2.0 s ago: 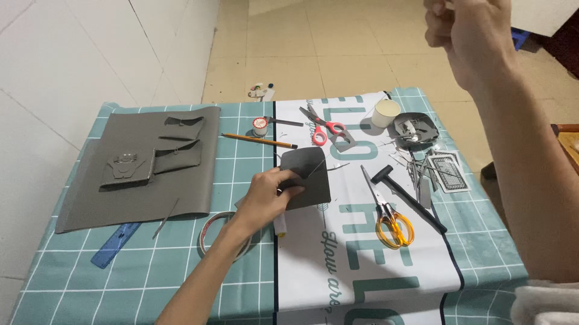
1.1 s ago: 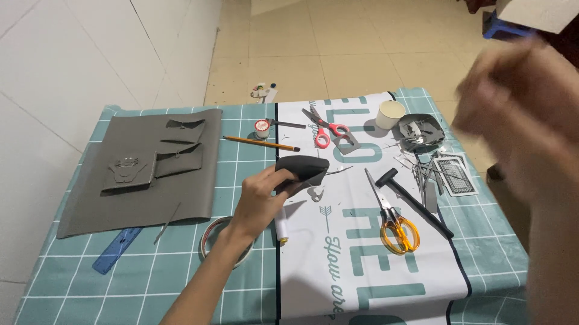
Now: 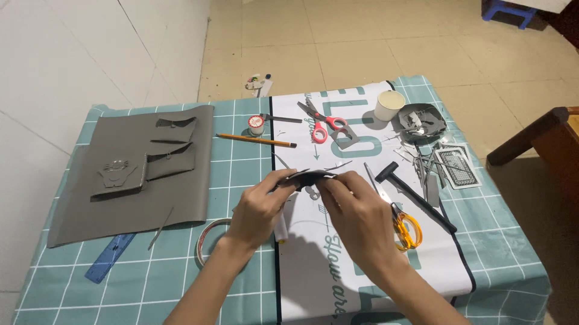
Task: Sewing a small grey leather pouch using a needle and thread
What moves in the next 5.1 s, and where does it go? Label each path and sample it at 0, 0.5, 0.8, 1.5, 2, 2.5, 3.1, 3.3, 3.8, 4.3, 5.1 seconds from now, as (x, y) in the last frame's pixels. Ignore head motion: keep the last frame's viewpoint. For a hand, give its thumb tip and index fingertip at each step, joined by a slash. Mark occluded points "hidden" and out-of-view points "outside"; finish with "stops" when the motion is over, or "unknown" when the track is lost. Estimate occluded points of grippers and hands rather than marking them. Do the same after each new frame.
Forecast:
small grey leather pouch: (308, 177) (304, 180) (306, 180) (305, 180) (305, 180) (302, 180) (306, 184) (309, 177) (274, 162) (273, 168) (268, 167)
orange-handled scissors: (394, 211) (394, 211) (394, 211) (394, 211) (394, 211) (394, 211) (394, 211) (394, 211) (394, 211) (394, 211) (403, 225)
needle with thread: hidden hidden hidden hidden hidden hidden (330, 190) (325, 193) (495, 149) (382, 186) (349, 196)
left hand: (286, 186)/(295, 184) (286, 183)/(291, 187) (297, 190)/(296, 190) (296, 192)/(296, 191) (290, 188)/(292, 190) (298, 199)/(300, 182) (303, 186)/(292, 162) (294, 175)/(292, 159) (271, 163)/(266, 149) (274, 168)/(269, 151) (254, 155)/(259, 145)
right hand: (321, 185)/(322, 182) (334, 187)/(321, 190) (329, 184)/(322, 189) (329, 184)/(320, 188) (320, 188)/(317, 191) (326, 178)/(324, 181) (324, 191)/(321, 189) (325, 197)/(321, 191) (473, 155)/(474, 163) (384, 191)/(380, 189) (419, 253)/(421, 253)

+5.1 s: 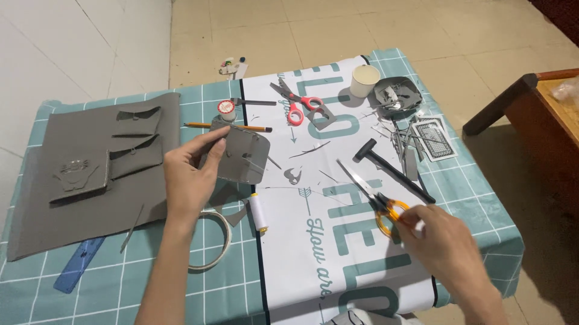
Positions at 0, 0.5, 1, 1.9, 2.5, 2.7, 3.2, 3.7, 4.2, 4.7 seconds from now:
small grey leather pouch: (241, 153) (236, 152) (239, 154) (249, 162) (246, 156) (238, 152) (245, 157) (244, 157) (245, 163) (236, 158)
orange-handled scissors: (380, 202) (350, 236) (284, 224) (282, 221) (294, 219) (324, 204) (297, 214) (295, 207) (300, 206) (318, 206)
left hand: (224, 142)/(228, 130) (215, 137)/(220, 126) (218, 140)/(219, 127) (226, 145)/(228, 131) (222, 143)/(224, 130) (216, 139)/(215, 126) (224, 143)/(225, 130) (224, 144)/(224, 130) (225, 146)/(226, 133) (215, 142)/(217, 129)
right hand: (401, 228)/(402, 228) (357, 259)/(342, 247) (310, 239)/(279, 260) (302, 235)/(276, 251) (318, 231)/(292, 252) (350, 218)/(322, 231) (320, 223)/(292, 248) (321, 207)/(293, 238) (327, 205)/(300, 240) (354, 208)/(322, 247)

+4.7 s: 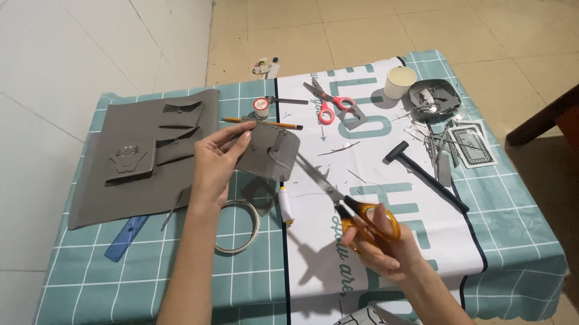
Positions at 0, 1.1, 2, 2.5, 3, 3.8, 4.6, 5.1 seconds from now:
small grey leather pouch: (268, 152) (248, 144) (240, 125) stops
orange-handled scissors: (344, 203) (359, 170) stops
needle with thread: (356, 176) hidden (322, 188) (332, 202) (333, 205) (330, 214) (232, 206) (240, 213)
left hand: (249, 136)/(252, 124) (231, 127)/(231, 113) (328, 197)/(324, 187) (330, 203)/(330, 200) (327, 200)/(325, 205) (328, 220)/(332, 224) (228, 207)/(229, 209) (236, 211)/(239, 206)
right hand: (380, 208)/(345, 244) (302, 174)/(300, 177) (327, 193)/(325, 190) (336, 207)/(333, 211) (336, 215)/(336, 192) (390, 144)/(365, 147) (344, 231)/(376, 224) (350, 254)/(387, 253)

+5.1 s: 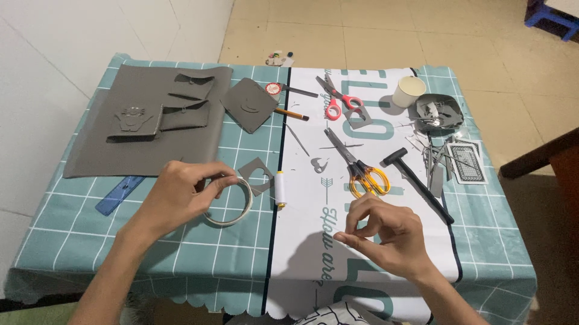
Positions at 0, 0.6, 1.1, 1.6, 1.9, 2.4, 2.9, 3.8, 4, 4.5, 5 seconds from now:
orange-handled scissors: (358, 168) (358, 168) (358, 168) (358, 168) (355, 170) (384, 189) (380, 232) (369, 247) (367, 244) (355, 247) (351, 248)
needle with thread: (241, 181) (229, 217) (219, 231) (204, 231) stops
left hand: (234, 184)/(237, 181) (217, 222)/(226, 213) (209, 240)/(211, 232) (241, 169)/(237, 164) (294, 161)/(294, 157) (324, 140)/(328, 130) (343, 175)/(342, 168) (344, 180)/(349, 179) (341, 182)/(347, 176) (348, 190)/(352, 179) (343, 187)/(349, 180)
right hand: (338, 239)/(372, 243) (355, 223)/(350, 220) (372, 232)/(370, 227) (379, 187)/(381, 176) (366, 189)/(376, 181) (383, 214)/(374, 230) (423, 246)/(367, 277) (395, 273)/(339, 280) (396, 275)/(335, 271) (360, 276)/(328, 257) (352, 274)/(325, 257)

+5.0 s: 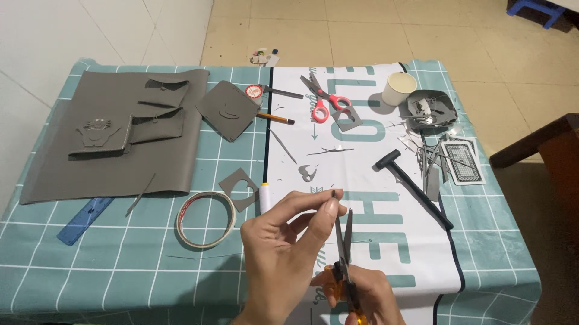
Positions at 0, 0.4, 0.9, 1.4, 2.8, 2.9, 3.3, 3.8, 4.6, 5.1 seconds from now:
orange-handled scissors: (345, 269) (347, 268) (345, 269) (347, 271) (364, 280) (368, 279) (376, 284) (384, 282) (397, 287) (397, 277)
left hand: (332, 207)/(338, 197) (342, 216)/(345, 192) (336, 210)/(341, 201) (334, 203)/(342, 193) (337, 205)/(336, 201) (335, 207)/(333, 205) (332, 208)/(327, 214) (328, 212)/(329, 216) (323, 222)/(328, 232) (327, 228)/(329, 231)
right hand: (346, 304)/(316, 280) (345, 298)/(317, 284) (339, 301)/(316, 285) (341, 299)/(315, 288) (358, 312)/(341, 320) (360, 313)/(352, 322) (346, 291)/(345, 294) (434, 293)/(408, 307) (441, 288)/(431, 303) (442, 272)/(404, 293)

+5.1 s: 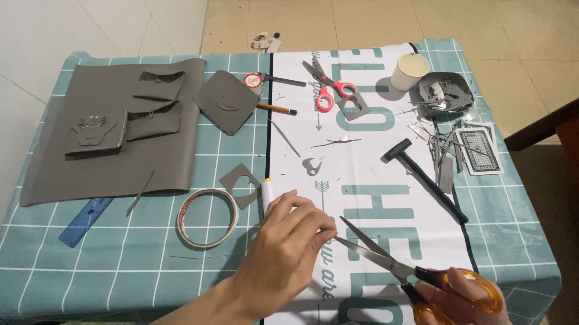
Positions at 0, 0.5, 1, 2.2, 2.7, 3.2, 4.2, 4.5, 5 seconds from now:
orange-handled scissors: (404, 273) (413, 276) (410, 278) (376, 289) (435, 291) (419, 285) (479, 271) (471, 269) (400, 221)
left hand: (328, 230)/(330, 233) (336, 231)/(338, 233) (330, 233)/(336, 235) (318, 232)/(317, 236) (335, 142)/(330, 145) (342, 142)/(340, 146) (433, 124)/(433, 121) (430, 122)/(427, 122) (301, 103)/(296, 108)
right hand: (452, 267)/(412, 288) (467, 280)/(436, 271) (456, 283)/(443, 297) (412, 313)/(396, 309) (444, 323)/outside (430, 316)/(424, 319) (517, 314)/(461, 292) (498, 304)/(454, 299) (417, 250)/(414, 235)

